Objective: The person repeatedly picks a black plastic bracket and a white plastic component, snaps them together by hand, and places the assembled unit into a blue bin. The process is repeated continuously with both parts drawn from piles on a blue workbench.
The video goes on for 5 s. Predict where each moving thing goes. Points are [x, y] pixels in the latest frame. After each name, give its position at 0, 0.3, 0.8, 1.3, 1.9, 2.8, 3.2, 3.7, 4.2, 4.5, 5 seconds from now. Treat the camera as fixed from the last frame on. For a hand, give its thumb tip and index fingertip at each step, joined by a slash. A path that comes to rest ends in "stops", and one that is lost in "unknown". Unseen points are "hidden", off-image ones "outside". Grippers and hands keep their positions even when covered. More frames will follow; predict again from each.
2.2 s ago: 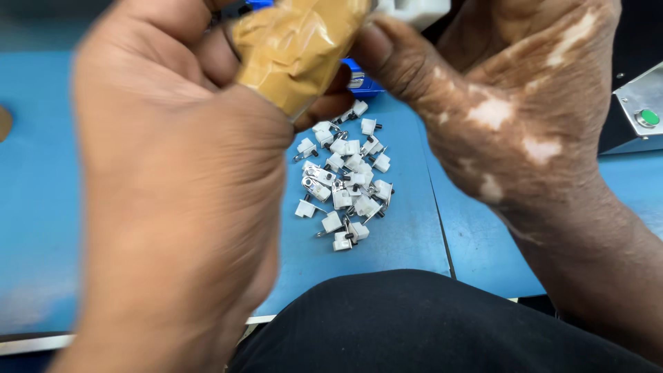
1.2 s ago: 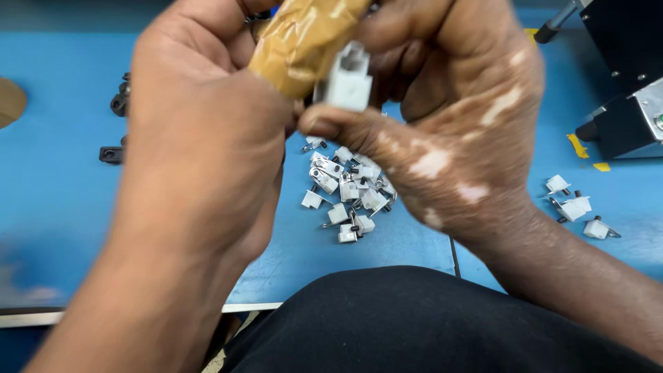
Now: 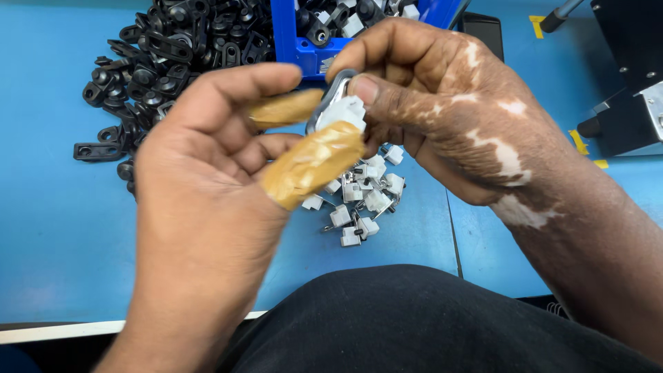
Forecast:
white plastic component with metal tab: [342, 114] [338, 118] [327, 101] [309, 94] hidden hidden hidden hidden hidden hidden hidden
black plastic bracket: [326, 98] [324, 104] [308, 97] [308, 118] hidden hidden hidden hidden hidden hidden hidden
white plastic component with metal tab: hidden hidden hidden hidden hidden [358, 97] [386, 75] [419, 33] [392, 60] [412, 58] [490, 24]
black plastic bracket: hidden hidden hidden hidden hidden [325, 105] [361, 118] [399, 110] [359, 116] [374, 123] [405, 29]
left hand: [332, 152]/[302, 84] [321, 168]/[306, 106] [325, 139]/[293, 82] [313, 165]/[309, 108] [269, 137]/[272, 123] [305, 102]/[298, 73] [312, 79]/[339, 104] [380, 70]/[366, 39] [326, 99]/[331, 38] [364, 68]/[364, 22] [358, 68]/outside
right hand: [355, 85]/[337, 71] [365, 85]/[347, 76] [364, 76]/[353, 74] [358, 103]/[341, 106] [322, 120]/[334, 114] [352, 121]/[352, 89] [385, 100]/[394, 62] [408, 69]/[413, 35] [375, 100]/[409, 41] [412, 104]/[445, 30] [433, 67]/[470, 26]

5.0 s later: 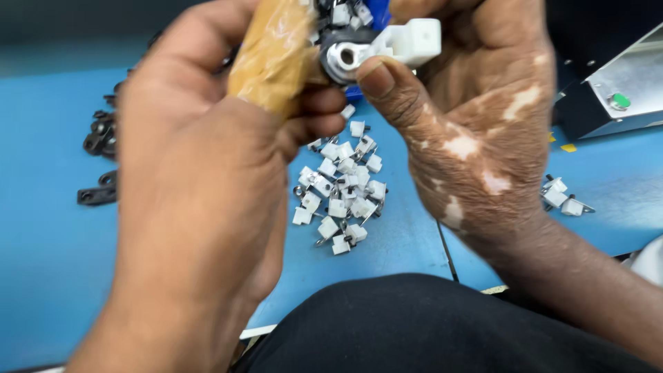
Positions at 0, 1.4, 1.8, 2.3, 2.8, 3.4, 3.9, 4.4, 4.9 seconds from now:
white plastic component with metal tab: [409, 44] [389, 46] [346, 150] hidden hidden hidden hidden hidden hidden
black plastic bracket: [338, 54] hidden [362, 142] hidden hidden hidden hidden hidden hidden
white plastic component with metal tab: hidden hidden hidden hidden [304, 157] [332, 105] [317, 110] [309, 59] [333, 82]
black plastic bracket: hidden hidden hidden hidden [242, 171] [290, 158] [276, 103] [302, 97] [300, 96]
left hand: [301, 91]/[306, 25] [320, 56]/[308, 16] [322, 132]/[314, 110] [255, 156]/[257, 133] [231, 190]/[240, 149] [264, 153]/[277, 132] [264, 119]/[300, 123] [282, 115]/[268, 50] [253, 58]/[275, 41]
right hand: [362, 86]/[397, 46] [384, 96]/[463, 19] [326, 188]/[331, 125] [315, 170]/[311, 155] [298, 163]/[299, 149] [343, 100]/[331, 90] [325, 127]/[322, 93] [313, 87]/[306, 36] [328, 125]/[354, 77]

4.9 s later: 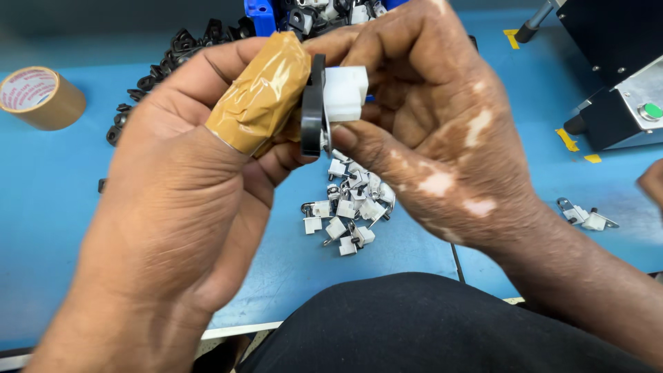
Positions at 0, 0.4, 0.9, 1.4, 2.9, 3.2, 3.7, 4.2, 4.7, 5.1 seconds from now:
white plastic component with metal tab: [345, 93] [349, 125] [358, 104] [370, 68] [404, 45] [388, 53] [373, 87] [348, 106] hidden hidden
black plastic bracket: [313, 106] [335, 140] [341, 136] [341, 123] [338, 53] [336, 61] [334, 73] [331, 84] hidden hidden
black plastic bracket: hidden hidden hidden hidden hidden hidden hidden hidden [287, 158] [293, 174]
left hand: [269, 70]/[290, 53] [297, 154]/[305, 117] [314, 158]/[311, 113] [324, 89]/[322, 77] [310, 47]/[306, 13] [321, 57]/outside [328, 73]/[322, 36] [295, 126]/[311, 38] [287, 164]/[277, 144] [280, 185]/[294, 146]
right hand: [339, 134]/[365, 87] [359, 149]/[344, 97] [355, 144]/[363, 87] [347, 106]/[367, 63] [368, 67]/[365, 67] [362, 72]/[376, 45] [345, 119]/[381, 58] [328, 145]/[367, 86] [389, 58]/[396, 43] [329, 159]/[314, 139]

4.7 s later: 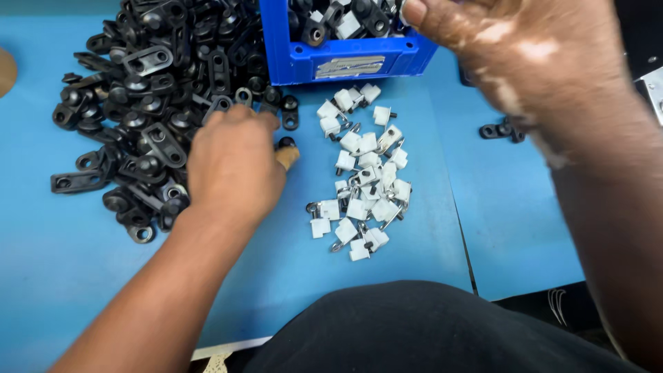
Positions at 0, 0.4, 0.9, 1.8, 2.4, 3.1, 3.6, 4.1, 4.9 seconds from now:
white plastic component with metal tab: hidden hidden [320, 118] [374, 7] outside [448, 22] [439, 23] [431, 23] [340, 24]
black plastic bracket: [286, 144] [294, 161] [299, 144] [328, 24] [381, 78] [382, 54] outside outside [326, 24]
left hand: [286, 151]/[275, 129] [279, 173]/[294, 130] [274, 147]/[287, 131] [334, 96]/[323, 3] [349, 88]/[346, 20] [358, 37]/[337, 2] [352, 43]/outside outside [295, 188]/[278, 179]
right hand: [405, 30]/[412, 12] [330, 145]/[314, 123] [323, 134]/[320, 106] [375, 50]/[381, 8] [391, 50]/outside [389, 40]/[398, 7] [416, 50]/outside [400, 74]/[452, 8] [356, 91]/[368, 22]

